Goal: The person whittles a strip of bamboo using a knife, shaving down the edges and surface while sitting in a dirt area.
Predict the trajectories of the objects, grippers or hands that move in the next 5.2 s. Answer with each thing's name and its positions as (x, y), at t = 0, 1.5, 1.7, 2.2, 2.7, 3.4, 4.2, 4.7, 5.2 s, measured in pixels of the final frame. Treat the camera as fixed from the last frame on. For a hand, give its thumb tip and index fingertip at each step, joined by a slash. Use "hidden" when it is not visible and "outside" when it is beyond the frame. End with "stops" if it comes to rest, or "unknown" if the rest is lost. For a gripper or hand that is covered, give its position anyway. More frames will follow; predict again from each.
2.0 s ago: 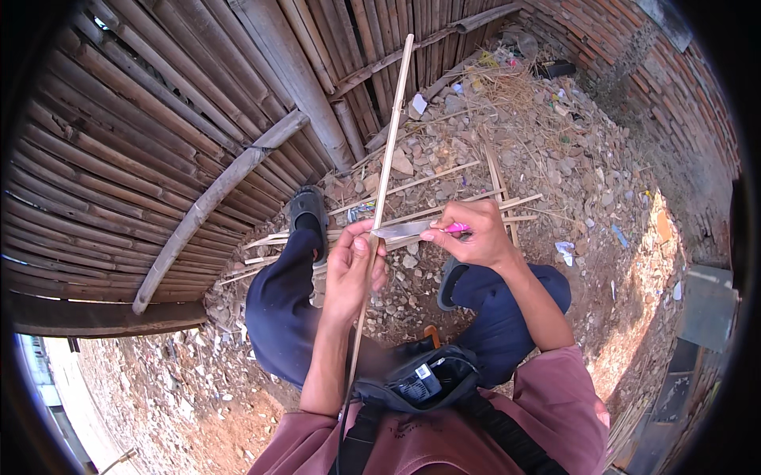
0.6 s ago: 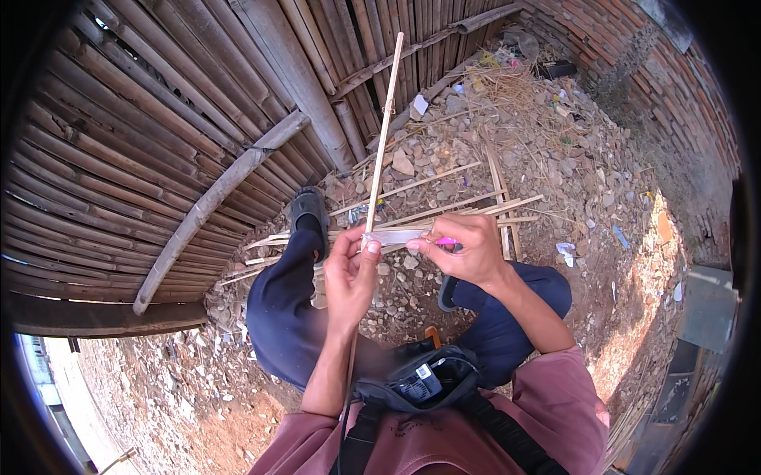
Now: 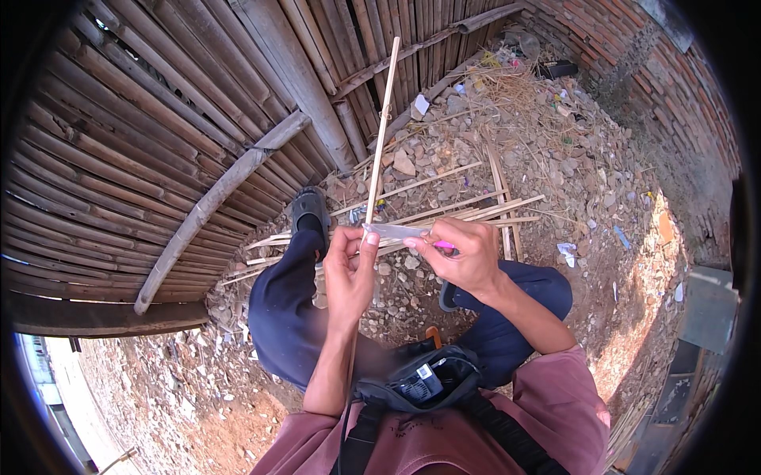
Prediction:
long pale bamboo strip: (370, 214) (375, 211) (374, 210) (375, 209) (376, 210) (379, 206) (385, 206) stops
left hand: (373, 237)/(371, 238) (375, 237)/(382, 227) (374, 236)/(383, 237) (377, 237)/(371, 230) (375, 235)/(382, 254) (374, 232)/(381, 253) (379, 233)/(391, 249) (379, 231)/(396, 242) (386, 230)/(395, 242)

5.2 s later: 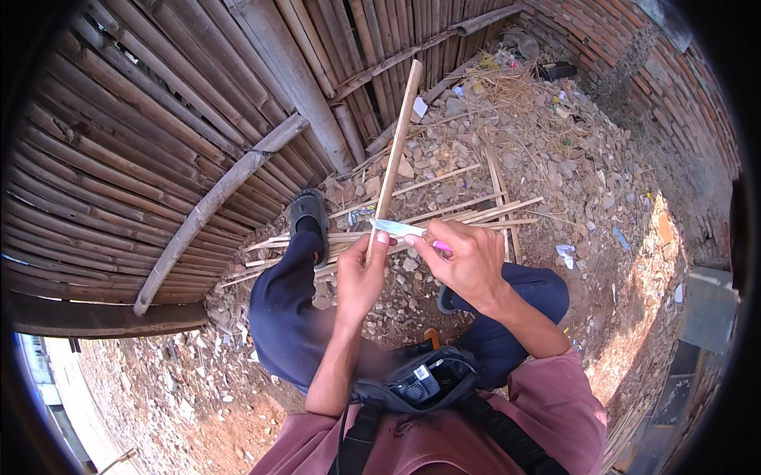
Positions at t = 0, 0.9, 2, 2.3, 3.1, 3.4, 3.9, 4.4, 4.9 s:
long pale bamboo strip: (383, 208) (384, 208) (389, 233) (391, 233) (380, 221) (379, 226) (400, 232) (407, 244) (388, 209)
pink-handled knife: (415, 234) (415, 232) (496, 150) (426, 217) (420, 233) (423, 219) (432, 193) (469, 134) (394, 222)
left hand: (383, 233)/(392, 245) (384, 229)/(386, 256) (388, 246)/(391, 253) (388, 249)/(393, 251) (363, 239)/(386, 241) (366, 239)/(386, 236) (411, 268)/(402, 239) (393, 321)/(398, 320) (391, 287)/(388, 293)
right hand: (415, 241)/(433, 241) (414, 240)/(433, 245) (496, 149)/(510, 167) (421, 221)/(444, 222) (419, 241)/(442, 234) (424, 227)/(446, 223) (417, 215)/(405, 198) (446, 134)/(429, 125) (399, 235)/(415, 213)

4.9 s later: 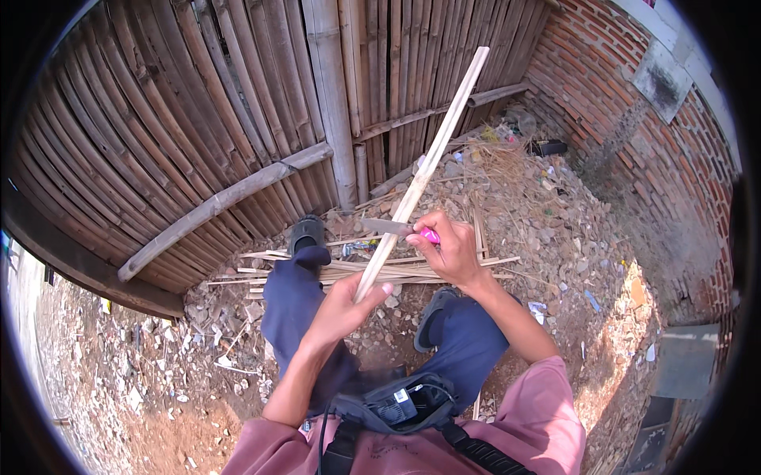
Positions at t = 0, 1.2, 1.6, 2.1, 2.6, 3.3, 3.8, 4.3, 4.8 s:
long pale bamboo strip: (397, 222) (402, 200) (397, 198) (401, 197) (413, 193) (411, 199) (403, 200) (396, 201) (402, 199)
pink-handled knife: (403, 229) (398, 227) (400, 219) (418, 182) (414, 197) (427, 207) (389, 234) (413, 193) (425, 178)
left hand: (389, 286)/(385, 294) (380, 255)/(376, 263) (375, 256)/(369, 265) (376, 256)/(367, 266) (379, 261)/(371, 271) (383, 264)/(370, 276) (379, 263)/(366, 264) stops
right hand: (406, 239)/(420, 226) (397, 232)/(421, 235) (397, 223)/(419, 233) (412, 195)/(432, 204) (417, 193)/(439, 203) (434, 213)/(430, 204) (407, 234)/(403, 235) (424, 208)/(419, 213) (434, 194)/(427, 197)

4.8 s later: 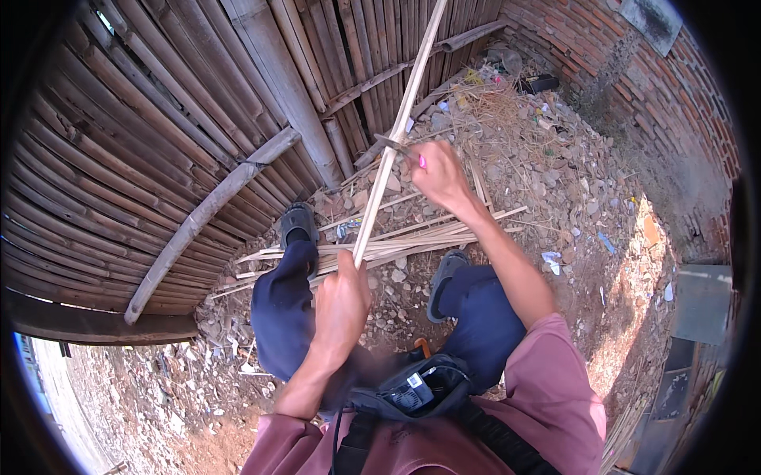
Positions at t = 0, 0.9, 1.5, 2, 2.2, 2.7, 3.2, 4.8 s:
long pale bamboo strip: (380, 183) (387, 196) (389, 194) (403, 188) (405, 193) (384, 210) (387, 214) (380, 224)
pink-handled knife: (404, 151) (397, 184) (406, 176) (442, 137) (463, 132) (426, 159) (396, 223) (392, 213)
left hand: (362, 265)/(350, 267) (375, 268)/(359, 274) (374, 269)/(358, 275) (379, 276)/(364, 281) (384, 276)/(368, 285) (394, 243)/(377, 221) (392, 255)/(379, 248) (375, 263)/(361, 255)
right hand: (417, 167)/(411, 172) (414, 187)/(412, 188) (423, 169)/(421, 179) (442, 143)/(438, 152) (441, 157)/(409, 141) (391, 189)/(376, 176) (410, 222)/(404, 220) (409, 206)/(405, 210)

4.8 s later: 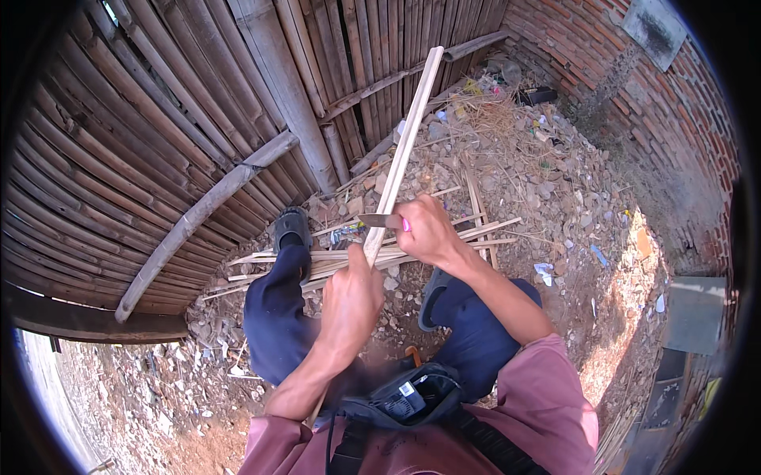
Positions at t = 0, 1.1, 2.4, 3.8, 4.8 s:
long pale bamboo strip: (377, 232) (380, 243) (358, 231) (364, 222) (361, 216)
pink-handled knife: (389, 221) (415, 180) (404, 174) (375, 237) (370, 247)
left hand: (371, 270)/(357, 262) (371, 278)/(359, 273) (359, 251)/(357, 257) (374, 258)/(362, 247) (356, 250)/(368, 254)
right hand: (406, 214)/(402, 218) (419, 185)/(418, 194) (421, 193)/(423, 180) (380, 247)/(387, 232) (377, 257)/(386, 240)

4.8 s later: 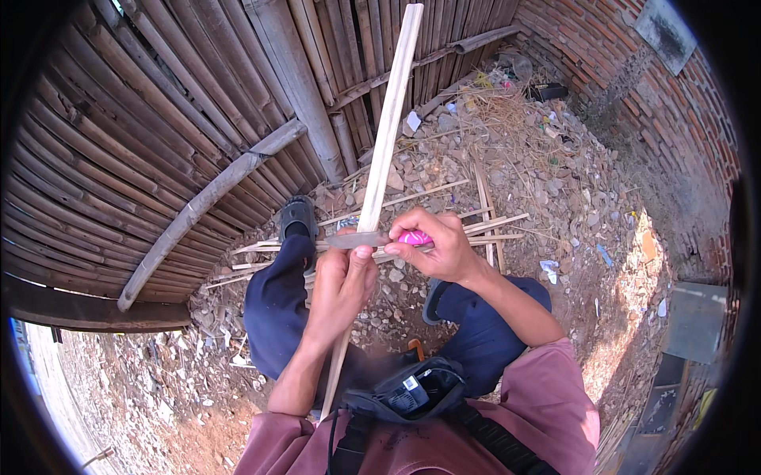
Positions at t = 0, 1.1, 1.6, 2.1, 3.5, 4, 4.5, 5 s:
long pale bamboo strip: (372, 207) (374, 205) (370, 206) (377, 204) (374, 201) (358, 202) (349, 197) (349, 198)
pink-handled knife: (380, 239) (385, 244) (383, 239) (384, 246) (383, 237) (396, 229) (394, 236) (390, 236)
left hand: (366, 241)/(377, 246) (368, 246)/(361, 207) (365, 239)/(360, 207) (368, 249)/(364, 202) (367, 236)/(364, 209) (348, 234)/(348, 200) (340, 238)/(344, 198) (338, 228)/(352, 200)
right hand: (387, 250)/(397, 232) (386, 257)/(398, 246) (386, 251)/(402, 246) (388, 259)/(402, 251) (386, 249)/(402, 247) (400, 238)/(414, 235) (396, 246)/(408, 242) (391, 247)/(405, 245)

